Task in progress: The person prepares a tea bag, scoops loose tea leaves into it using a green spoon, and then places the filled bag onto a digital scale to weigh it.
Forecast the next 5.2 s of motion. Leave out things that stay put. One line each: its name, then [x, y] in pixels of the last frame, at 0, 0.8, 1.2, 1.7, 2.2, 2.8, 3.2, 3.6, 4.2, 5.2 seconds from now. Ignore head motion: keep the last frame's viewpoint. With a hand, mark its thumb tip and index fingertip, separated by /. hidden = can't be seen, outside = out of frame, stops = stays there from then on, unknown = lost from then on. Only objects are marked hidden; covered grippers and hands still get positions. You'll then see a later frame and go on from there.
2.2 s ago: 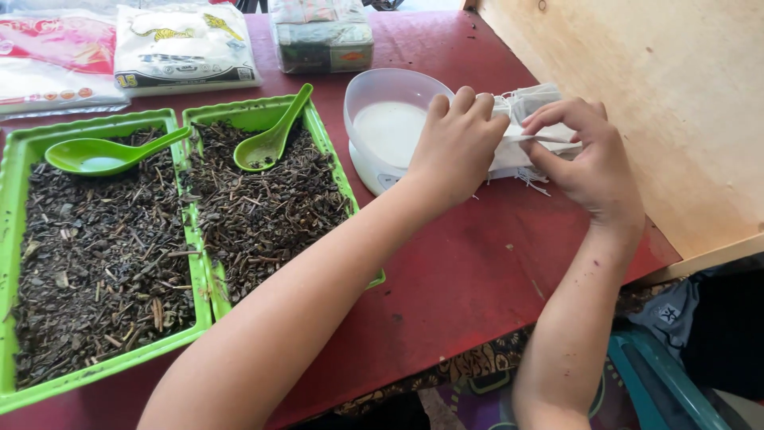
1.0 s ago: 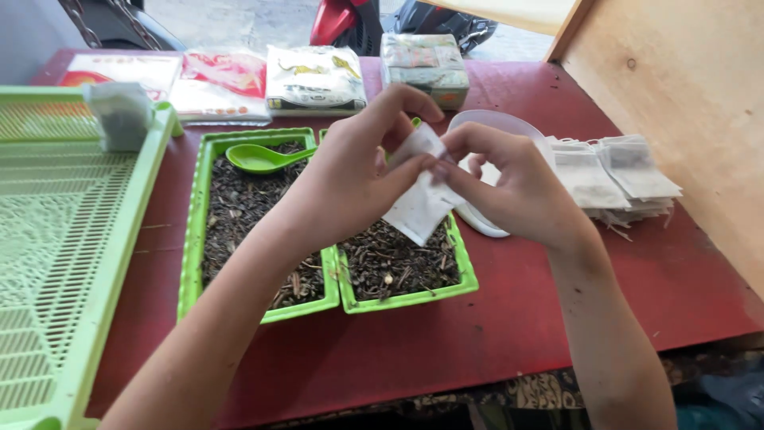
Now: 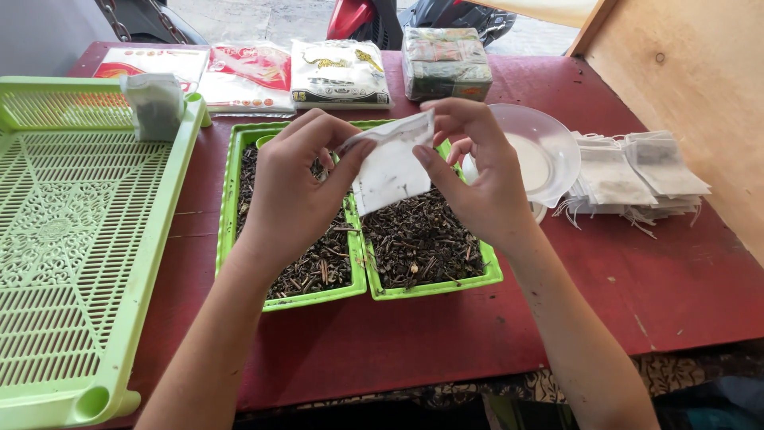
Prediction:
white tea bag: [390, 164] [376, 170] [384, 157] [398, 160] [380, 171] [364, 156] [338, 149] stops
green plastic spoon: [422, 139] [422, 139] [422, 139] [422, 139] [422, 139] [422, 139] [401, 151] [402, 158] [403, 154] [412, 149]
left hand: [369, 144]/[362, 153] [380, 170]/[374, 172] [377, 172]/[373, 161] [374, 176]/[379, 169] [393, 175]/[392, 167] [349, 148]/[350, 150] [327, 136]/[326, 129] [324, 136]/[323, 132] [320, 133]/[320, 131] [322, 129]/[320, 127]
right hand: [420, 148]/[431, 111] [400, 163]/[407, 168] [403, 168]/[411, 174] [396, 181]/[412, 175] [398, 177]/[401, 173] [425, 146]/[425, 140] [416, 138]/[403, 130] [409, 153]/[416, 146] [427, 151]/[431, 140] [438, 150]/[442, 148]

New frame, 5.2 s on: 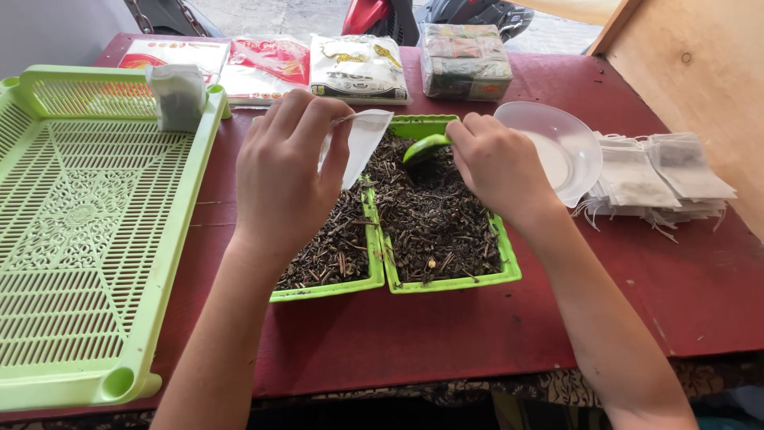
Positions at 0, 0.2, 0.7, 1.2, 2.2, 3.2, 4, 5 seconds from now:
white tea bag: [362, 141] [361, 140] [359, 141] [355, 139] [358, 140] [358, 141] [357, 131] [376, 169]
green plastic spoon: [431, 146] [443, 124] [434, 157] [432, 128] [431, 138] [424, 136] [426, 156] [432, 166]
left hand: [347, 123]/[344, 121] [344, 123]/[342, 121] [344, 125]/[342, 121] [341, 126]/[340, 122] [342, 122]/[339, 120] [342, 121]/[339, 121] [339, 140]/[337, 138] [385, 172]/[380, 165]
right hand: [457, 147]/[461, 145] [470, 134]/[471, 126] [468, 163]/[444, 144] [456, 140]/[448, 115] [454, 147]/[448, 141] [440, 146]/[440, 130] [435, 168]/[432, 149] [401, 167]/[408, 167]

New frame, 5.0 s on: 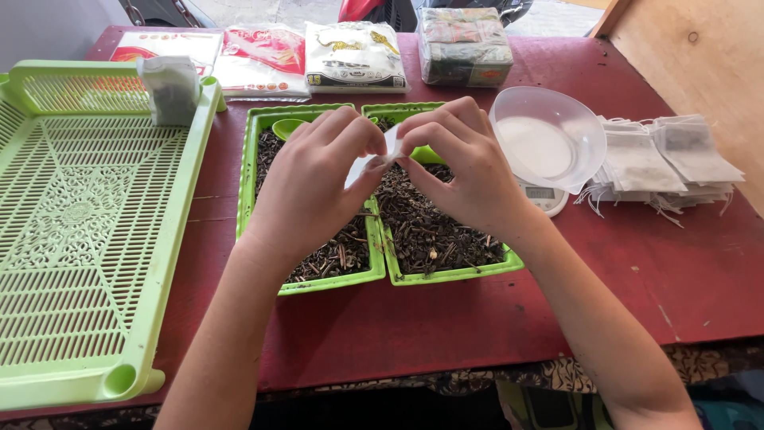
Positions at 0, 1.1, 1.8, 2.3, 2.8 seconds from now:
white tea bag: [372, 159] [381, 143] [364, 117] [371, 134] [374, 134]
green plastic spoon: [427, 154] [427, 154] [429, 154] [426, 150] [434, 130]
left hand: [382, 162]/[376, 155] [369, 162]/[370, 152] [364, 155]/[353, 138] [365, 160]/[351, 156] [352, 155]/[354, 148]
right hand: [398, 156]/[405, 156] [403, 166]/[404, 155] [450, 178]/[462, 171] [452, 160]/[463, 145] [462, 144]/[472, 132]

